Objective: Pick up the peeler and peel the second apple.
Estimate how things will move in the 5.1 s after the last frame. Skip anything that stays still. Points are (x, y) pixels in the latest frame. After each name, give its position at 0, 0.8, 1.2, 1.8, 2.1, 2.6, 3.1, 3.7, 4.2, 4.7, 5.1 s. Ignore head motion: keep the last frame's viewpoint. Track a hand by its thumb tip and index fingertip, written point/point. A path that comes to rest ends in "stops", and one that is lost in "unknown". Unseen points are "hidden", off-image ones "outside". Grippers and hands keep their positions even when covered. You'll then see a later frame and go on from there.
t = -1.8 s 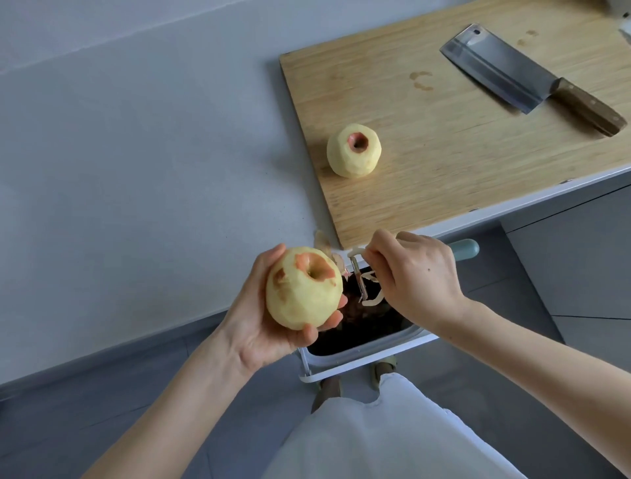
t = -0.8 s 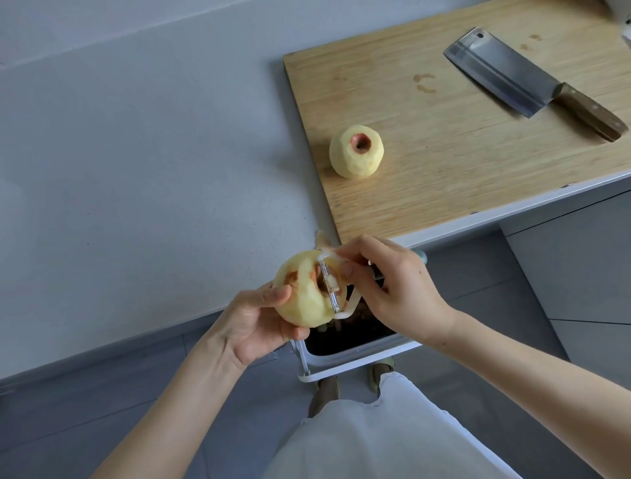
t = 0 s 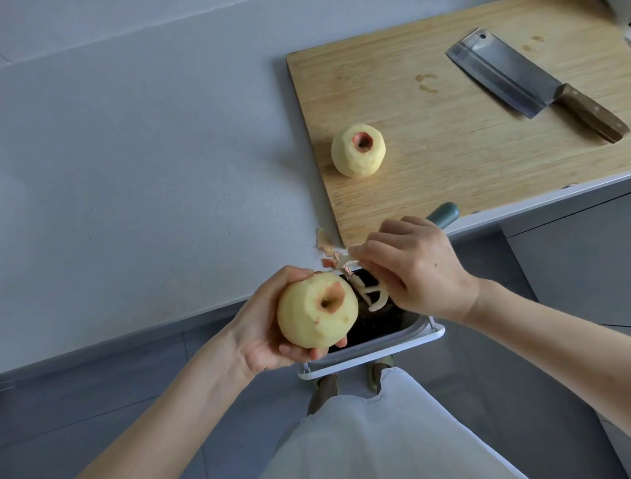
peeled apple: (317, 310) (326, 305) (315, 280) (335, 290) (319, 295) (327, 330) (331, 323) (335, 314) (330, 325) (351, 233) (442, 115)
white peeler with teal handle: (371, 277) (355, 275) (371, 288) (373, 306) (370, 295) (362, 294) (379, 286) (383, 274) (382, 296) (432, 204) (471, 159)
left hand: (327, 282)/(345, 304) (324, 283)/(340, 280) (346, 294)/(315, 245) (368, 329)/(340, 255) (341, 318)/(327, 270) (331, 343)/(360, 280) (339, 337)/(353, 271) (349, 341)/(354, 284) (341, 351)/(343, 265) (377, 252)/(360, 208) (465, 137)/(433, 92)
right hand: (362, 249)/(361, 256) (370, 249)/(368, 260) (371, 273)/(365, 292) (348, 296)/(346, 306) (368, 273)/(367, 293) (363, 275)/(370, 288) (399, 299)/(388, 286) (385, 257)/(381, 265) (390, 271)/(393, 289) (435, 190)/(430, 183) (473, 142)/(474, 149)

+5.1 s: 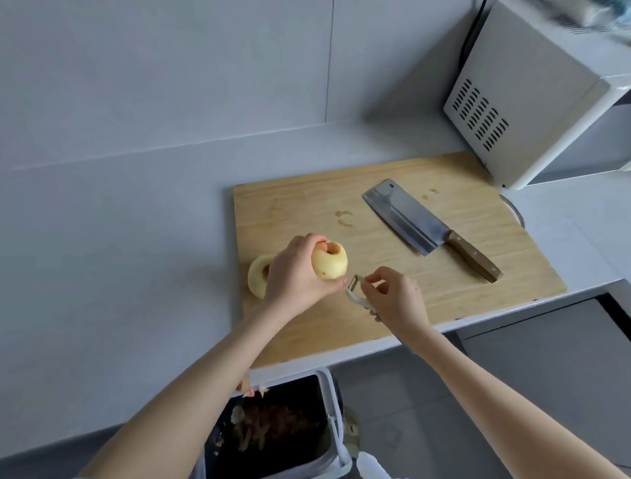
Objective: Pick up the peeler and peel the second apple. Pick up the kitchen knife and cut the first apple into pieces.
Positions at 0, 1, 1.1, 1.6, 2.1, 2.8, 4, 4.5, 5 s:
peeled apple: (329, 260) (344, 216) (345, 219) (343, 213) stops
white peeler with teal handle: (362, 293) (585, 57) (591, 48) (606, 48) outside stops
left hand: (348, 279)/(325, 240) (362, 225)/(343, 190) (369, 212)/(352, 177) (437, 116)/(431, 107) (419, 115)/(417, 111) (204, 327)/(206, 325) (204, 379)/(228, 367) (322, 258)/(316, 250) (348, 206)/(333, 216)
right hand: (362, 279)/(366, 284) (612, 46)/(601, 52) (625, 35)/(612, 41) (620, 32)/(616, 38) outside/(592, 2) (284, 408)/(260, 399) (284, 425)/(264, 407) (406, 266)/(406, 280) (453, 247)/(453, 235)

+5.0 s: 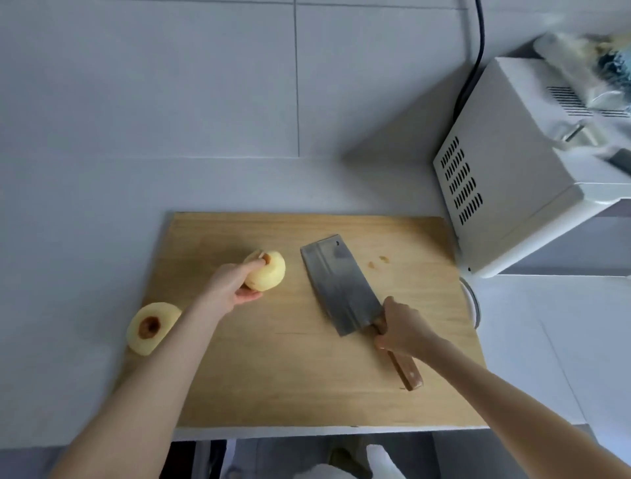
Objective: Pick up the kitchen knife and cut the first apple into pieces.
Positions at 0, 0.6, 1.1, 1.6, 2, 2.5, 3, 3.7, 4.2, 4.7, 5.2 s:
peeled apple: (264, 270) (308, 268) (302, 292) (300, 289) (305, 289) (310, 285) stops
cleaver with wooden handle: (346, 291) (358, 223) (313, 243) (296, 258) (306, 251) (304, 269) (313, 261) (305, 237) (314, 208) (203, 238) (266, 220)
left hand: (268, 264)/(258, 267) (299, 294)/(309, 254) (297, 299)/(284, 277) (299, 284)/(285, 281) (307, 283)/(295, 269) (312, 278)/(297, 270) (312, 277)/(300, 269) (313, 272)/(291, 258) (285, 241)/(288, 232) (118, 406)/(118, 397) (184, 307)/(190, 307)
right hand: (378, 334)/(385, 319) (379, 265)/(384, 261) (340, 284)/(344, 285) (325, 305)/(329, 301) (335, 300)/(339, 293) (360, 296)/(356, 290) (368, 286)/(364, 281) (348, 271)/(346, 263) (344, 243)/(352, 252) (239, 275)/(252, 275) (290, 256)/(300, 263)

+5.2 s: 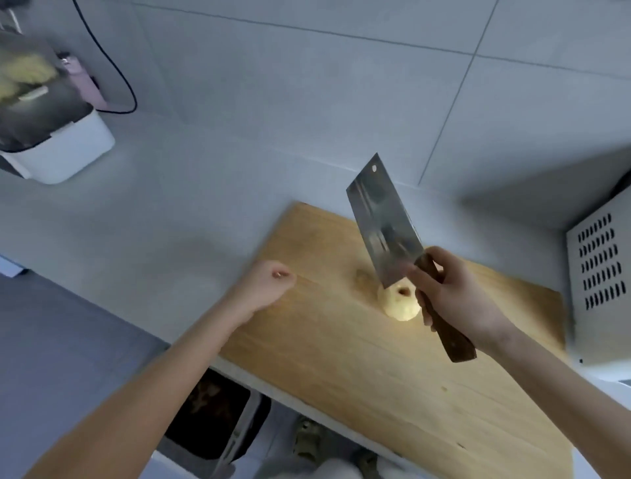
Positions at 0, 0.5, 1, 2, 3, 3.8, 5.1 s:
peeled apple: (399, 299) (402, 300) (410, 299) (392, 293) (395, 277) (394, 262) (401, 256)
cleaver with wooden handle: (388, 228) (429, 264) (434, 264) (418, 276) (445, 267) (443, 250) (446, 239)
left hand: (294, 275)/(297, 277) (405, 288)/(391, 283) (414, 291)/(397, 290) (385, 288)/(387, 289) (409, 273)/(404, 272) (408, 255)/(406, 260) (415, 248)/(412, 250)
right hand: (405, 265)/(411, 274) (434, 302)/(440, 310) (435, 301)/(443, 310) (428, 315)/(433, 318) (448, 302)/(451, 316) (444, 289)/(445, 297) (442, 280)/(444, 288)

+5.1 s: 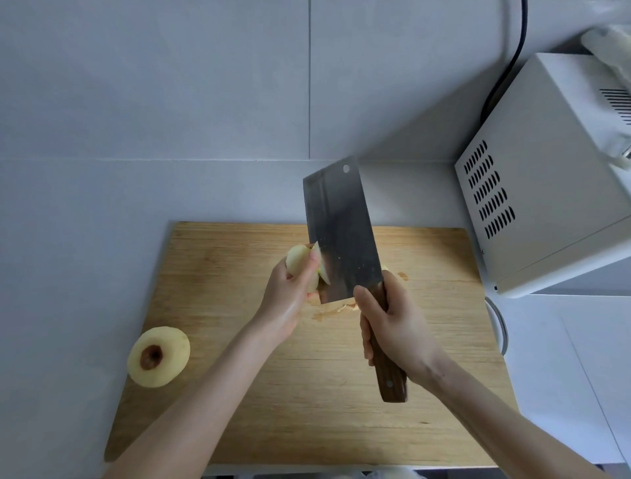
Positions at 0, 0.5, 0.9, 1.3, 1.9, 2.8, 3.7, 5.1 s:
cleaver with wooden handle: (344, 237) (346, 237) (366, 243) (359, 219) (304, 261) (307, 264) (304, 259) (328, 235)
left hand: (318, 250)/(317, 250) (313, 254)/(334, 249) (307, 243)/(326, 262) (304, 255)/(321, 245) (308, 259)/(310, 239) (322, 273)/(322, 258) (321, 285)/(321, 255) (312, 257)/(318, 248)
right hand: (354, 288)/(359, 293) (365, 274)/(372, 289) (397, 262)/(404, 273) (385, 288)/(405, 303) (361, 336)/(370, 335) (361, 337)/(366, 333) (350, 340)/(356, 331) (361, 308)/(379, 324)

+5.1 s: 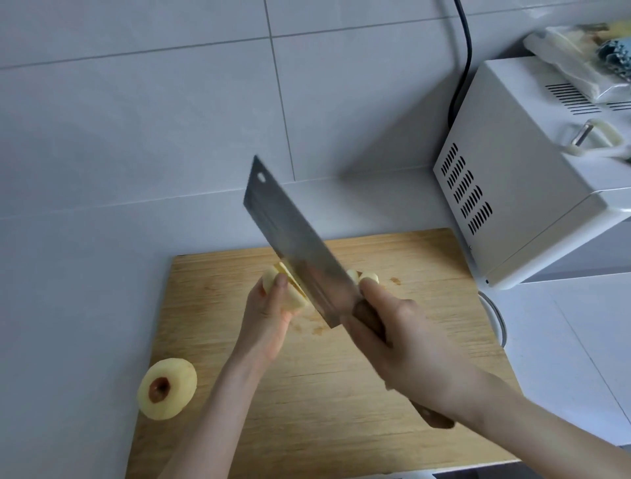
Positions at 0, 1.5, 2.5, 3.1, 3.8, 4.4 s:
peeled apple: (285, 287) (217, 349) outside (281, 335) (275, 284) (275, 284)
cleaver with wooden handle: (304, 251) (272, 314) outside (396, 334) (428, 269) (410, 253)
left hand: (294, 273)/(305, 264) (235, 326)/(234, 314) outside (288, 329)/(281, 315) (369, 289)/(356, 277) (374, 262)/(375, 267)
right hand: (343, 315)/(358, 327) (319, 345)/(333, 350) outside (420, 380)/(438, 400) (449, 306)/(469, 319) (430, 297)/(444, 313)

